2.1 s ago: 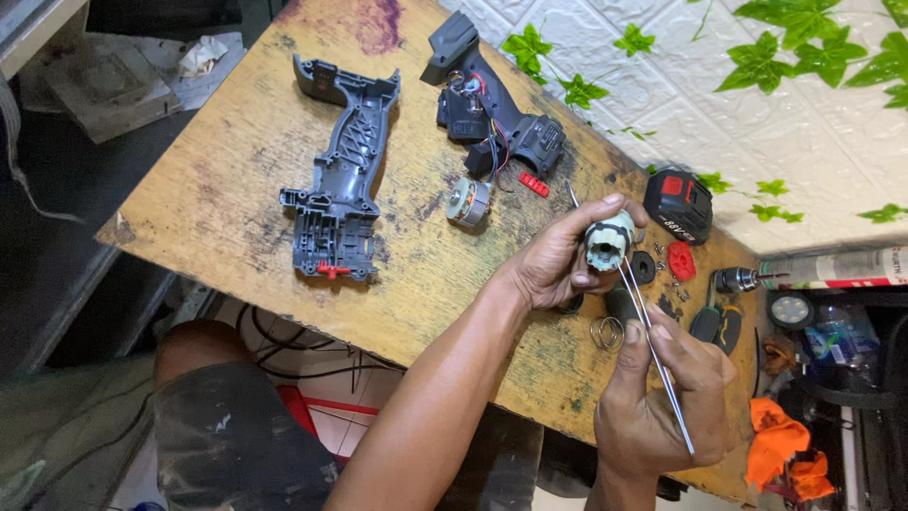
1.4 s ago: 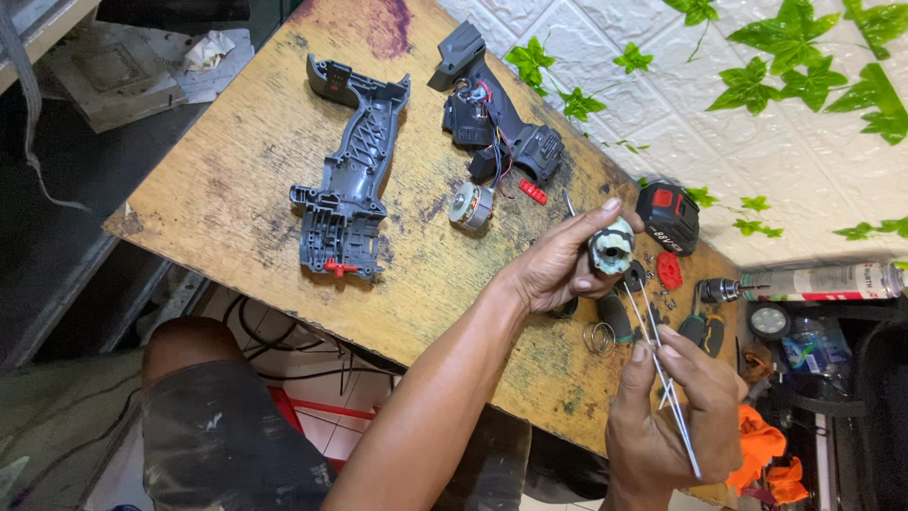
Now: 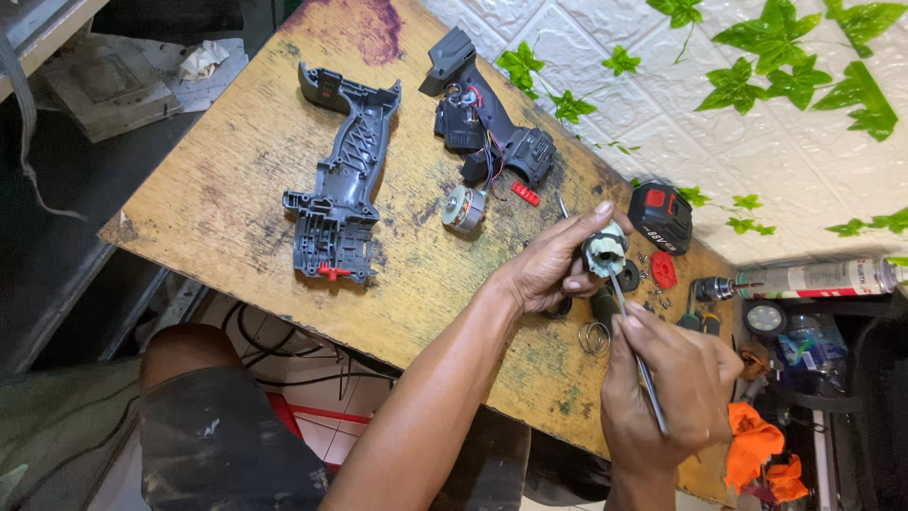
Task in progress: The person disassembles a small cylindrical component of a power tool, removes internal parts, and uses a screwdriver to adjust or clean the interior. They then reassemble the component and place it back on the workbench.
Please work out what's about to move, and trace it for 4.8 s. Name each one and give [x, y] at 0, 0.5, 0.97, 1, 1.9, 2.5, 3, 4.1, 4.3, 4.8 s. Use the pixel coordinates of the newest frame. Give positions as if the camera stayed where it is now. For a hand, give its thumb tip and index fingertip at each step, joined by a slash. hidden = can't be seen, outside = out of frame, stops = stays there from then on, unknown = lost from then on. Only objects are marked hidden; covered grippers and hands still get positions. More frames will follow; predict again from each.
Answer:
pale green cylindrical gearbox housing: [604, 251] [607, 253] [605, 247] [604, 244] [563, 219] [497, 263] [494, 264] [504, 259] stops
long metal tweezers: [638, 355] [650, 337] [667, 344] [667, 343] [650, 397] [727, 387] [737, 426] stops
short steel spindle shaft: hidden hidden hidden hidden hidden [570, 266] [553, 262] [616, 304] [624, 310] [625, 326]
left hand: [609, 206]/[627, 232] [613, 211]/[627, 231] [602, 202]/[623, 225] [600, 200]/[622, 224] [553, 177]/[583, 199] [480, 236]/[516, 232] [481, 239]/[510, 238] [488, 229]/[516, 237] stops
right hand: [617, 318]/[624, 326] [618, 292]/[619, 298] [625, 299]/[631, 304] [628, 299]/[634, 305] [586, 381]/[586, 349] [593, 338]/[583, 320] [543, 277]/[554, 254] [616, 317]/[617, 312] [627, 321]/[627, 313] [621, 333]/[628, 322]

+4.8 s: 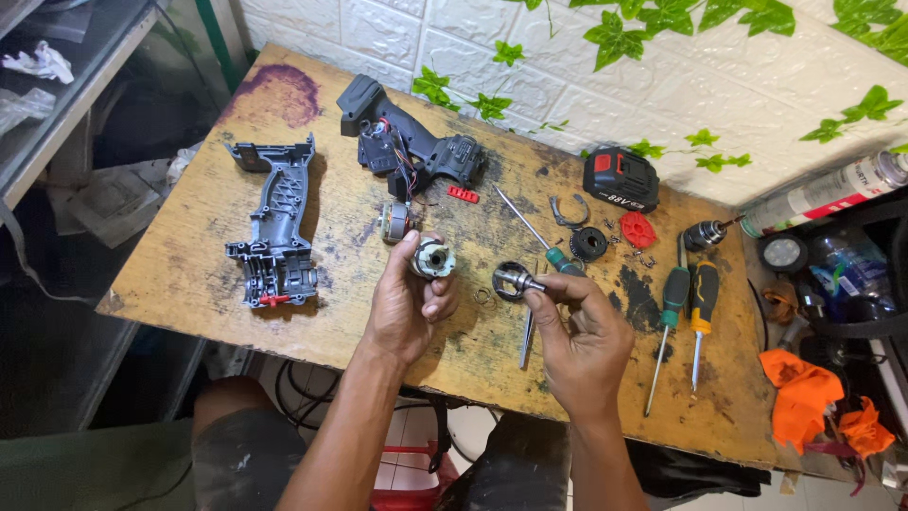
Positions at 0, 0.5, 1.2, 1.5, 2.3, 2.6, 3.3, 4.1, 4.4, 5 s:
pale green cylindrical gearbox housing: [434, 258] [434, 259] [437, 254] [436, 254] [436, 254] [446, 259] [455, 264] stops
short steel spindle shaft: [521, 282] [501, 296] [493, 291] [502, 280] [501, 283] [507, 280] [485, 275] [482, 272] [480, 270] [479, 285]
left hand: [413, 233]/[440, 239] [415, 232]/[440, 237] [413, 232]/[439, 232] [412, 234]/[440, 236] [409, 231]/[436, 232] [424, 236]/[447, 235] [440, 237]/[453, 240] stops
right hand: [535, 292]/[540, 280] [516, 299]/[515, 294] [504, 291]/[506, 287] [525, 283]/[526, 281] [516, 289]/[503, 283] [527, 288]/[511, 278] [509, 285]/[507, 283] [503, 274]/[502, 278] [495, 280]/[500, 272] [486, 300]/[485, 280]

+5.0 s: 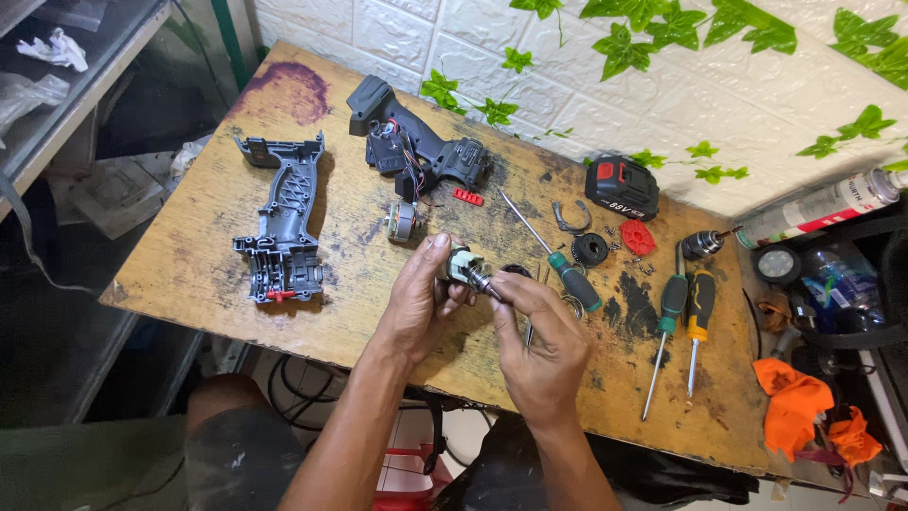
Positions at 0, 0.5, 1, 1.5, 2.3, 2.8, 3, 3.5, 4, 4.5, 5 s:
pale green cylindrical gearbox housing: [464, 265] [460, 255] [451, 251] [450, 252] [453, 254] [469, 265] [465, 262] [462, 254] [467, 250] [470, 254] [457, 246]
short steel spindle shaft: [487, 285] [472, 314] [460, 338] [475, 321] [483, 297] [483, 297] [488, 298] [498, 302] [487, 296] stops
left hand: [449, 238]/[456, 249] [439, 231]/[441, 252] [428, 229]/[436, 248] [425, 229]/[436, 252] [429, 231]/[444, 236] [457, 239]/[462, 246] [451, 235]/[454, 250] [441, 232]/[444, 243] [448, 230]/[448, 239] [447, 232]/[452, 239] [432, 226]/[445, 228]
right hand: [493, 300]/[493, 281] [470, 293]/[457, 279] [445, 368]/[472, 317] [479, 336]/[477, 311] [520, 301]/[512, 285] [516, 301]/[507, 287] [517, 300]/[507, 285] [511, 333]/[516, 312] [485, 336]/[494, 321] [495, 313]/[501, 296] [484, 308]/[493, 274]

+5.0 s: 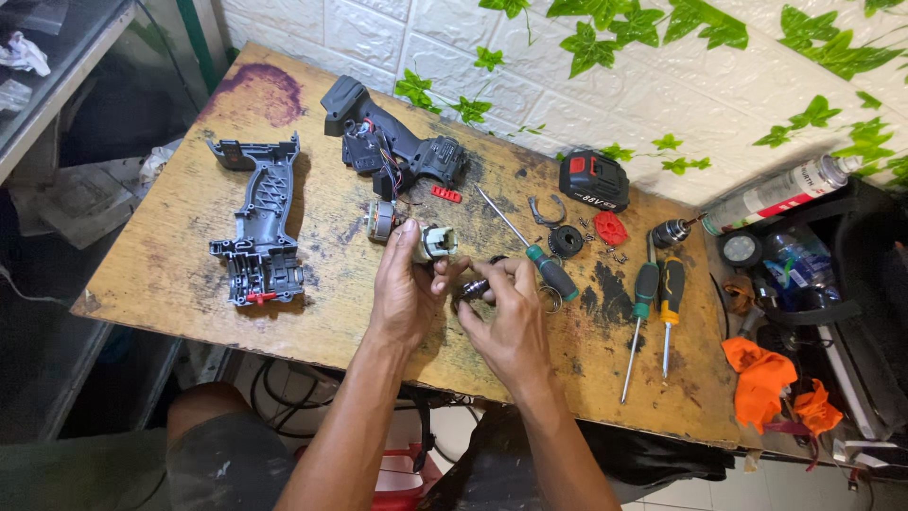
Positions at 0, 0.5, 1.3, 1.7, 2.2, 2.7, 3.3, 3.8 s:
pale green cylindrical gearbox housing: [437, 243] [442, 246] [447, 251] [447, 251] [437, 260] [435, 270] [441, 270] [443, 268]
short steel spindle shaft: [474, 290] [476, 301] [489, 289] [482, 288] [504, 277] [500, 274] [500, 280] [489, 287]
left hand: [412, 224]/[425, 225] [417, 227]/[430, 228] [424, 229]/[437, 233] [423, 226]/[439, 230] [421, 228]/[445, 236] [425, 237]/[450, 248] [436, 236]/[457, 245] [432, 229]/[460, 242]
right hand: [467, 302]/[473, 268] [466, 309]/[475, 297] [474, 290]/[481, 270] [491, 272]/[485, 262] [514, 284]/[516, 269] [493, 299]/[506, 278] [502, 299]/[511, 285] [495, 302]/[503, 289]

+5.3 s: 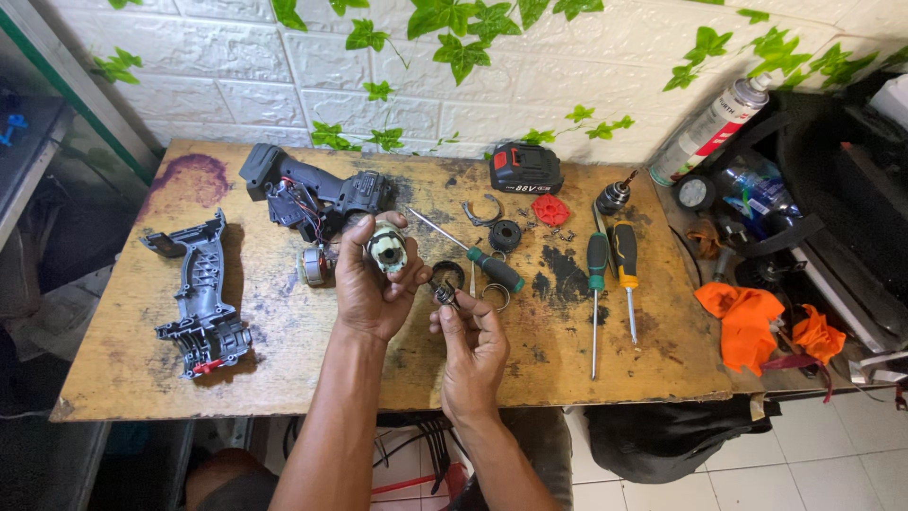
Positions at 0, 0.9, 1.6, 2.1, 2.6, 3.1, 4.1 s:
pale green cylindrical gearbox housing: [387, 251] [369, 291] [380, 299] stops
short steel spindle shaft: [444, 294] [427, 304] [394, 305] stops
left hand: [372, 220]/[402, 226] [358, 262]/[366, 275] [361, 266]/[382, 286] stops
right hand: [447, 310]/[454, 298] [434, 321]/[440, 306] [413, 318]/[410, 304] [411, 317]/[408, 301] [410, 312]/[404, 300] [405, 317]/[401, 298] [403, 323]/[398, 303]

